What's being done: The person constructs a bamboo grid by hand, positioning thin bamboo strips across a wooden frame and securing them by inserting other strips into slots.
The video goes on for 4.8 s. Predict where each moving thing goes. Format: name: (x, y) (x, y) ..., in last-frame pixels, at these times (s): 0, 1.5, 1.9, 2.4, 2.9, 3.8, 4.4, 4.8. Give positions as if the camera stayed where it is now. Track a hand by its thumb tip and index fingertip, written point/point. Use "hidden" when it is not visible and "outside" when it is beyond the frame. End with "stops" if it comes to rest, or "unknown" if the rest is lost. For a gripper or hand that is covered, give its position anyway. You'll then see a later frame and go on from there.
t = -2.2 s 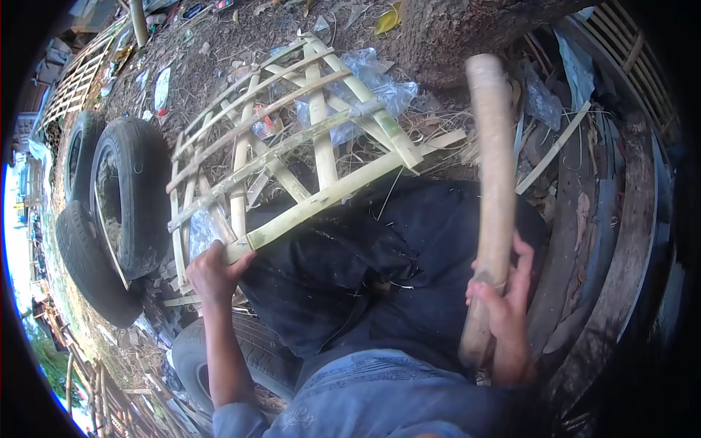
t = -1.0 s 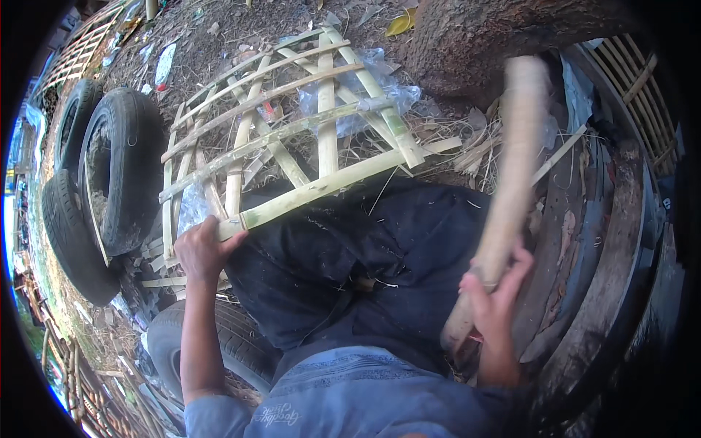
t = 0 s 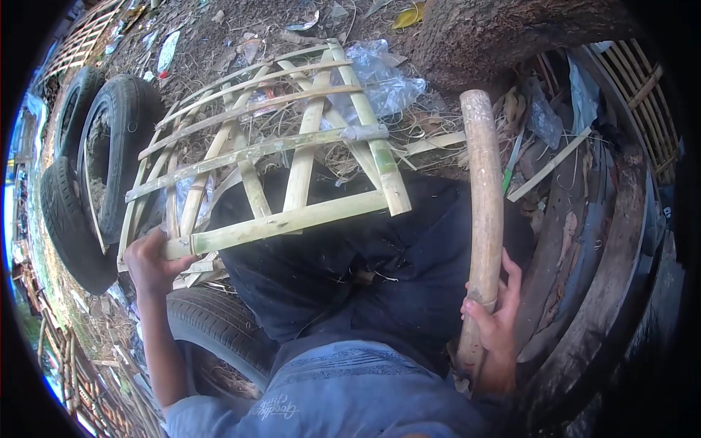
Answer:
bamboo lattice frame: (257, 142) (253, 145) (252, 140) (246, 149) stops
thick bamboo stick: (486, 235) (429, 274) (464, 247) (420, 256) (426, 258) (431, 271) (448, 257) (484, 240)
left hand: (201, 254)/(159, 252) (216, 247)/(180, 248) (215, 245)/(180, 244) (260, 254)/(220, 220) (353, 207)/(374, 223) (345, 181)/(357, 210) (352, 181)/(370, 208) (348, 179)/(374, 205)
right hand: (469, 300)/(500, 251) (427, 335)/(447, 289) (443, 316)/(474, 275) (417, 317)/(439, 268) (425, 318)/(431, 273) (431, 331)/(452, 281) (448, 317)/(471, 266) (450, 317)/(480, 276)

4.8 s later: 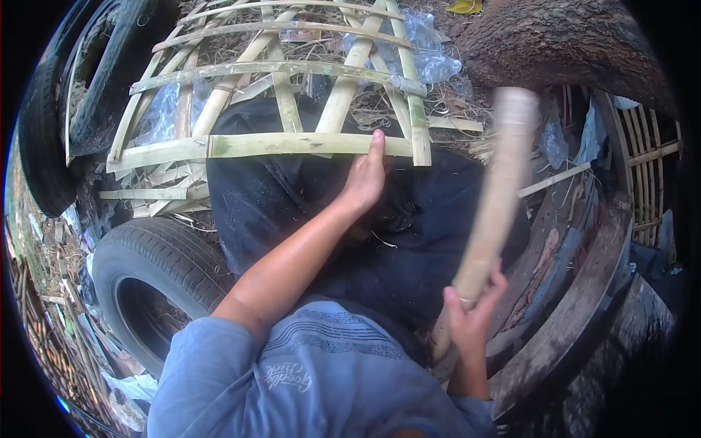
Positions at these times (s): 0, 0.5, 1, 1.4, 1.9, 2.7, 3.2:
bamboo lattice frame: (279, 66) (279, 68) (279, 70) (273, 69) (248, 71) (242, 68) (250, 70)
thick bamboo stick: (493, 224) (470, 232) (442, 237) (454, 232) (511, 235) (515, 228) (512, 229)
left hand: (376, 128)/(391, 164) (373, 132)/(384, 169) (374, 132)/(388, 167) (386, 140)/(392, 172) (191, 177)/(185, 173) (160, 133)/(174, 124) (186, 123)/(199, 114)
right hand: (446, 295)/(481, 259) (442, 296)/(478, 263) (434, 296)/(467, 263) (435, 293)/(463, 257) (482, 276)/(513, 251) (485, 262)/(518, 243) (483, 260)/(516, 243)

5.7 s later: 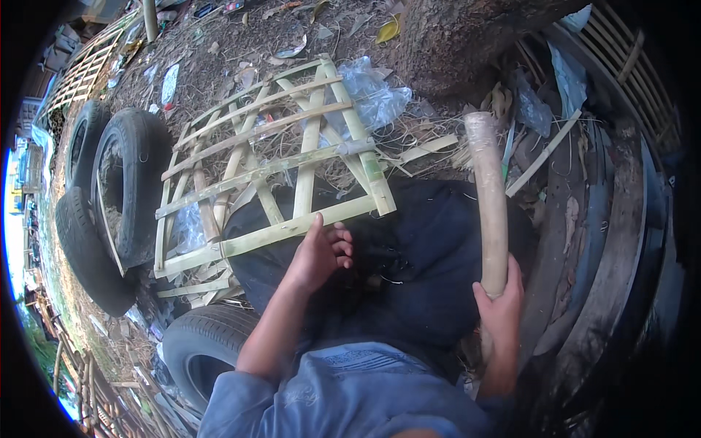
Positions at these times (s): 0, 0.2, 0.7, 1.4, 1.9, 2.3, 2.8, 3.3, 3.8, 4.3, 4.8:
bamboo lattice frame: (266, 155) (270, 157) (267, 154) (266, 162) (270, 157) (277, 153) (296, 146) (272, 149) (262, 151) (250, 157) (249, 155)
thick bamboo stick: (494, 232) (453, 256) (482, 234) (437, 267) (455, 245) (446, 242) (442, 239) (446, 244) stops
left hand: (319, 218)/(345, 226) (333, 213)/(358, 221) (330, 201)/(357, 209) (334, 201)/(359, 201) (387, 216)/(384, 209) (389, 200)/(376, 202) (382, 252)/(370, 231) (332, 165)/(294, 177) (331, 179)/(297, 181) (327, 144)/(301, 136) (319, 138)/(295, 163)
right hand: (479, 285)/(507, 252) (450, 311)/(467, 270) (448, 314)/(470, 271) (444, 320)/(464, 275) (443, 295)/(463, 263) (440, 292)/(455, 260) (438, 292)/(451, 258) (441, 290)/(453, 261) (442, 287)/(454, 256) stops

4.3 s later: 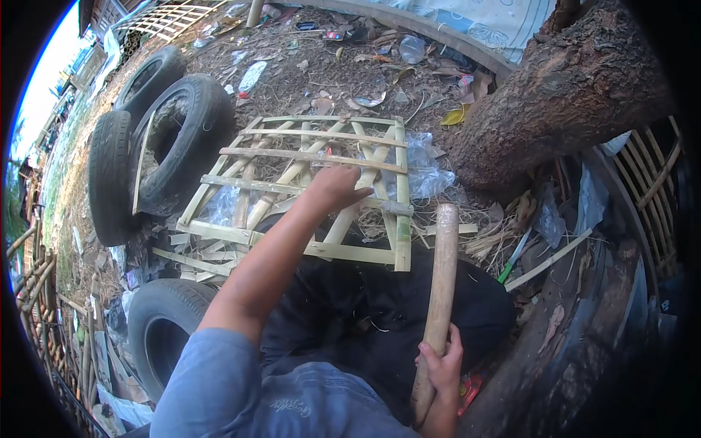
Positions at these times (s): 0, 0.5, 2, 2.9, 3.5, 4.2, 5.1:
bamboo lattice frame: (307, 175) (306, 174) (315, 122) stops
thick bamboo stick: (440, 310) (441, 311) (460, 201) (455, 186) (446, 194) (434, 198) (445, 195)
left hand: (372, 194)/(352, 178) (366, 186)/(337, 197) (361, 122)/(346, 135) stops
right hand: (422, 345)/(440, 324) (425, 344)/(444, 323) (454, 254)/(475, 215) (459, 226)/(469, 195) (457, 229)/(466, 194) (450, 232)/(455, 198) (459, 229)/(465, 195)

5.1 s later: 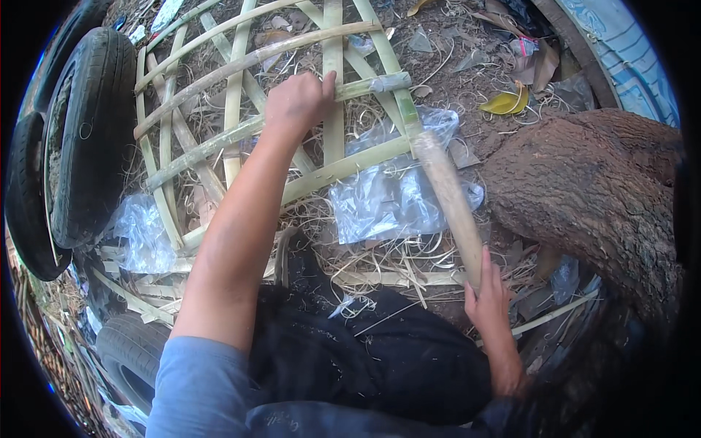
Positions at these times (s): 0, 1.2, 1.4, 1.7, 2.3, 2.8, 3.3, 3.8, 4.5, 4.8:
thick bamboo stick: (462, 230) (454, 239) (466, 225) (435, 214) (389, 240) (395, 230) (401, 234) (467, 203) (459, 206) (409, 211)
left hand: (333, 78)/(311, 101) (332, 80)/(309, 101) (337, 74)/(311, 98) (339, 70)/(318, 86) (309, 106)/(293, 110) (314, 106)/(298, 109) (313, 104)/(297, 107) (303, 111)/(282, 94) (300, 140)/(289, 97) (299, 145)/(286, 101)
right hand: (469, 284)/(492, 246) (460, 293)/(481, 267) (463, 284)/(486, 257) (446, 282)/(469, 252) (423, 296)/(430, 270) (430, 295)/(442, 272) (429, 295)/(433, 268) (450, 266)/(479, 224) (440, 214)/(458, 196) (395, 229)/(415, 203)

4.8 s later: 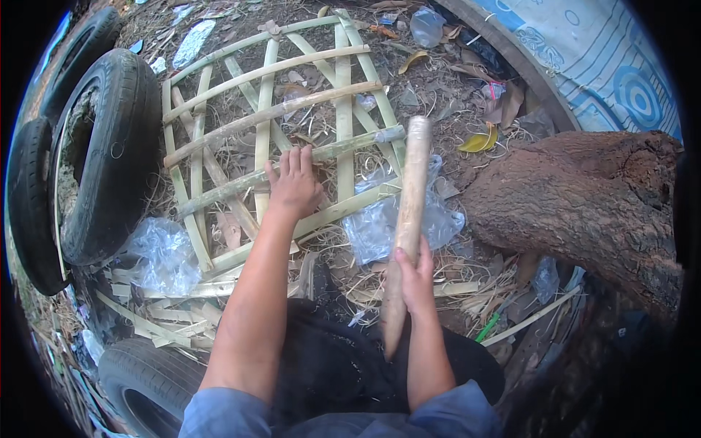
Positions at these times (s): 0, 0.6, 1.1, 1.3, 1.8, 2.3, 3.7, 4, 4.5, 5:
thick bamboo stick: (407, 235) (415, 233) (401, 236) (431, 229) (395, 234) (421, 224) (428, 212) (425, 215) (421, 189) (415, 163)
right hand: (398, 250)/(411, 229) (392, 252)/(404, 229) (396, 254)/(418, 222) (402, 253)/(423, 229) (387, 254)/(413, 224) (410, 251)/(445, 220) (426, 244)/(449, 210) (425, 247)/(447, 215) (413, 220)/(434, 192) (403, 169)/(418, 153)

